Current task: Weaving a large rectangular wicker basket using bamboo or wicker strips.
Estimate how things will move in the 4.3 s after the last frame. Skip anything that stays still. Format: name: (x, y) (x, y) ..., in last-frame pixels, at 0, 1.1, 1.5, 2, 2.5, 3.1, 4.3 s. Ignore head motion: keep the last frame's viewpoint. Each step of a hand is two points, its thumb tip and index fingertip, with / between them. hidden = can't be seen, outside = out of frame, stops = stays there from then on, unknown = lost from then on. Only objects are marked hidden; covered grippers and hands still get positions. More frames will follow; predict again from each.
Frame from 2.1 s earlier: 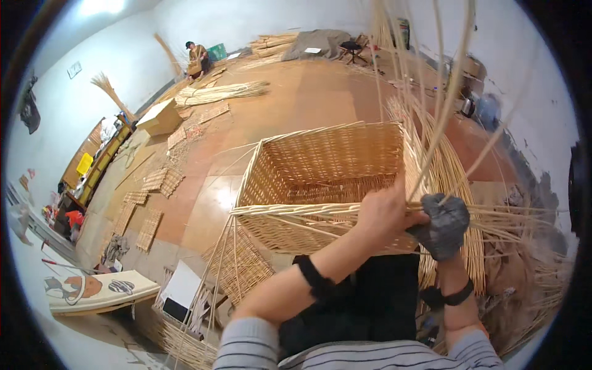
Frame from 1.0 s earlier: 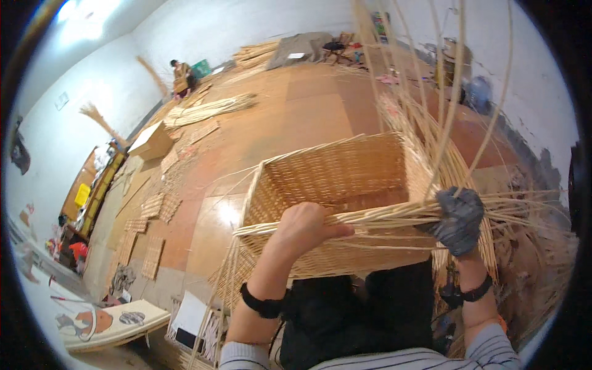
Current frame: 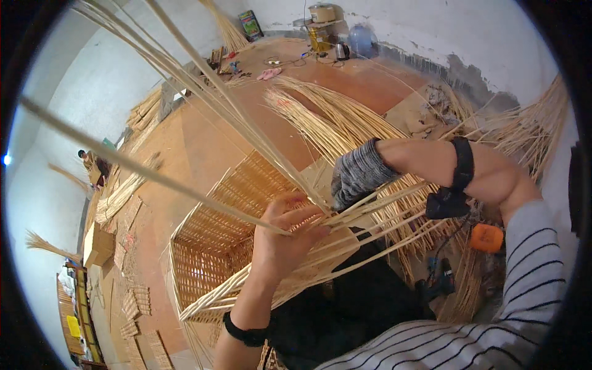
rectangular wicker basket: (254, 236) (255, 242) (269, 245) (246, 251) (252, 244) (248, 237) (261, 236)
blue and white tape measure: hidden hidden hidden hidden hidden (445, 247) (350, 152)
left hand: (321, 224)/(316, 207) (312, 212)/(306, 208) (308, 212)/(302, 205) (274, 199)/(268, 199) (275, 220)/(262, 218) (310, 205)/(304, 199) (281, 179)/(276, 187)
right hand: (341, 206)/(347, 203) (335, 198)/(324, 194) (332, 192)/(323, 189) (420, 235)/(404, 234) (428, 276)/(430, 270) (463, 244)/(455, 235) (405, 179)/(402, 160)

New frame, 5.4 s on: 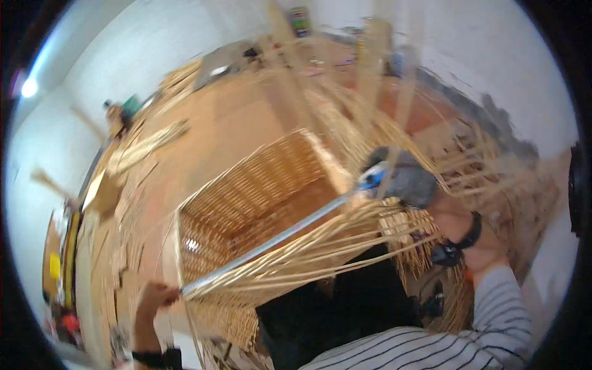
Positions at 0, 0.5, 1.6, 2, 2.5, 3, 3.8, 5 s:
rectangular wicker basket: (273, 231) (273, 231) (273, 231) (276, 219) (274, 223) (279, 221) (279, 223) (279, 217)
blue and white tape measure: (372, 179) (421, 179) (413, 155) (393, 148) (478, 259) hidden hidden hidden
left hand: (178, 286)/(174, 296) (176, 283)/(174, 291) (278, 213)/(269, 167) (356, 207)/(355, 184) (349, 194)/(346, 185) (359, 196)/(356, 186) (347, 176)/(340, 171) (375, 188)/(368, 182)
right hand: (381, 189)/(378, 170) (411, 186)/(415, 172) (400, 168)/(405, 150) (385, 151)/(393, 145) (483, 244)/(479, 242) (430, 205)/(424, 193) (405, 186)/(406, 179) (410, 188)/(402, 184)

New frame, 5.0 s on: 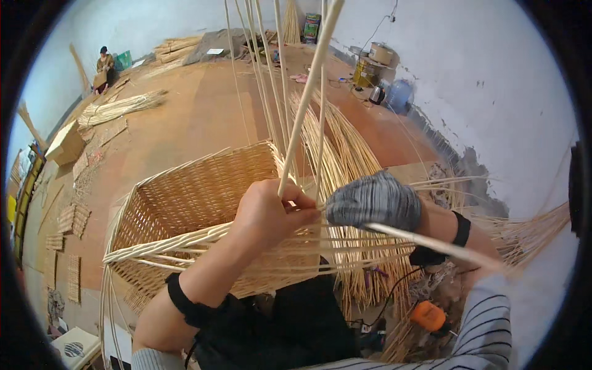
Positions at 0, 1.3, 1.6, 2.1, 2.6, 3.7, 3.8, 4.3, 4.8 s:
rectangular wicker basket: (215, 222) (207, 229) (210, 227) (212, 224) (207, 227) (251, 215) (258, 218) (207, 229) (199, 242)
left hand: (312, 215)/(307, 206) (345, 232)/(327, 236) (347, 237)/(329, 240) (346, 237)/(330, 237) (306, 229)/(292, 177) (154, 216)/(150, 218) (156, 223)/(154, 218) (109, 234)/(107, 226) (250, 232)/(260, 194)
right hand: (351, 222)/(343, 216) (396, 92)/(402, 90) (410, 86)/(415, 83) (317, 137)/(323, 129) (323, 241)/(309, 204) (339, 149)/(342, 144) (337, 155)/(348, 139) (280, 207)/(290, 188) (264, 236)/(272, 196)

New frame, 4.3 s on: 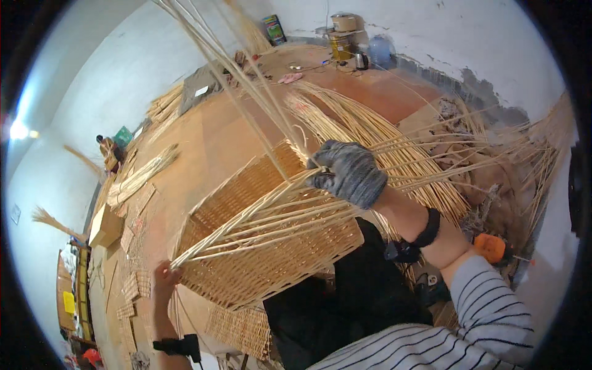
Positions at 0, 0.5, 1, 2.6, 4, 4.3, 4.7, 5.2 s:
rectangular wicker basket: (264, 227) (260, 231) (265, 217) (281, 231) (262, 225) (266, 216) (265, 214) (275, 211)
left hand: (179, 269)/(175, 263) (298, 206)/(295, 175) (315, 224)/(313, 189) (309, 168)/(308, 166) outside/(226, 358) outside/(266, 363) (319, 203)/(290, 157) (309, 186)/(307, 183)
right hand: (315, 180)/(317, 162) (310, 205)/(305, 173) (330, 202)/(327, 189) (309, 198)/(313, 180) (320, 198)/(327, 184) (310, 200)/(317, 183) (316, 199)/(316, 178) (349, 158)/(348, 158)

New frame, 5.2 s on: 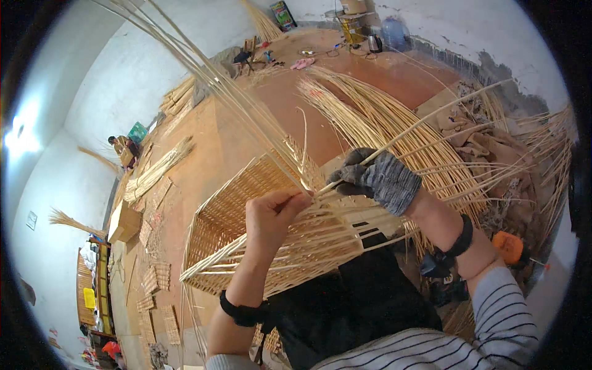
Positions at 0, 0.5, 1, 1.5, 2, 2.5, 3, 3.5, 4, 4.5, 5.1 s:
rectangular wicker basket: (268, 227) (259, 231) (252, 230) (258, 213) (256, 214) (250, 213) (234, 218) (260, 214) (259, 218) (276, 210) (270, 210)
left hand: (305, 198)/(304, 194) (329, 209)/(315, 206) (334, 262)/(313, 242) (332, 256)/(309, 233) (331, 255)/(312, 245) (325, 249)/(306, 244) (328, 257)/(311, 249) (327, 264)/(310, 256) (322, 275)/(304, 263) (324, 275)/(308, 256) (318, 265)/(298, 247)
right hand: (346, 169)/(346, 168) (348, 207)/(350, 199) (325, 233)/(309, 218) (317, 220)/(291, 205) (315, 195)/(288, 174) (309, 208)/(275, 183) (266, 162)/(245, 83) (331, 211)/(311, 201) (339, 201)/(329, 189) (335, 187)/(334, 173) (276, 190)/(270, 178)

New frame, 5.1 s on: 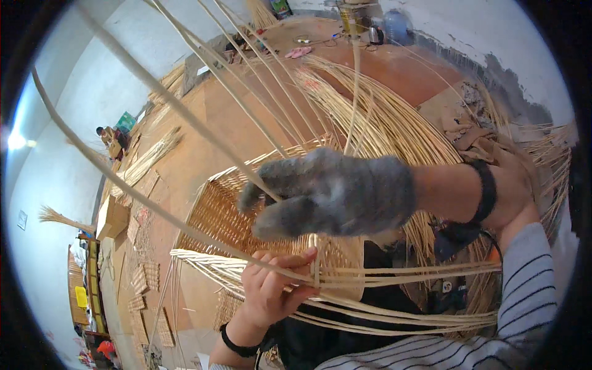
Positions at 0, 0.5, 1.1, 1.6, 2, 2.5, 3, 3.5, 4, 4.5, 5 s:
rectangular wicker basket: (268, 227) (268, 232) (262, 236) (258, 241) (270, 236) (265, 238) (262, 231) (253, 252) (259, 241) (261, 239) (259, 246)
left hand: (323, 288)/(302, 269) (326, 249)/(308, 232) (332, 242)/(312, 229) (322, 300)/(301, 282) (314, 271)/(293, 271) (307, 262)/(296, 285) (306, 255)/(294, 280) (320, 273)/(313, 256) (347, 243)/(343, 234) (357, 238)/(349, 235) (356, 241)/(344, 229)
right hand: (284, 220)/(273, 197) (411, 257)/(412, 244) (427, 226)/(423, 213) (352, 218)/(346, 205) (358, 163)/(356, 150) (268, 159)/(226, 129) (326, 165)/(312, 130) (370, 224)/(354, 204) (380, 238)/(377, 235) (370, 238)/(382, 234) (385, 179)/(380, 167)

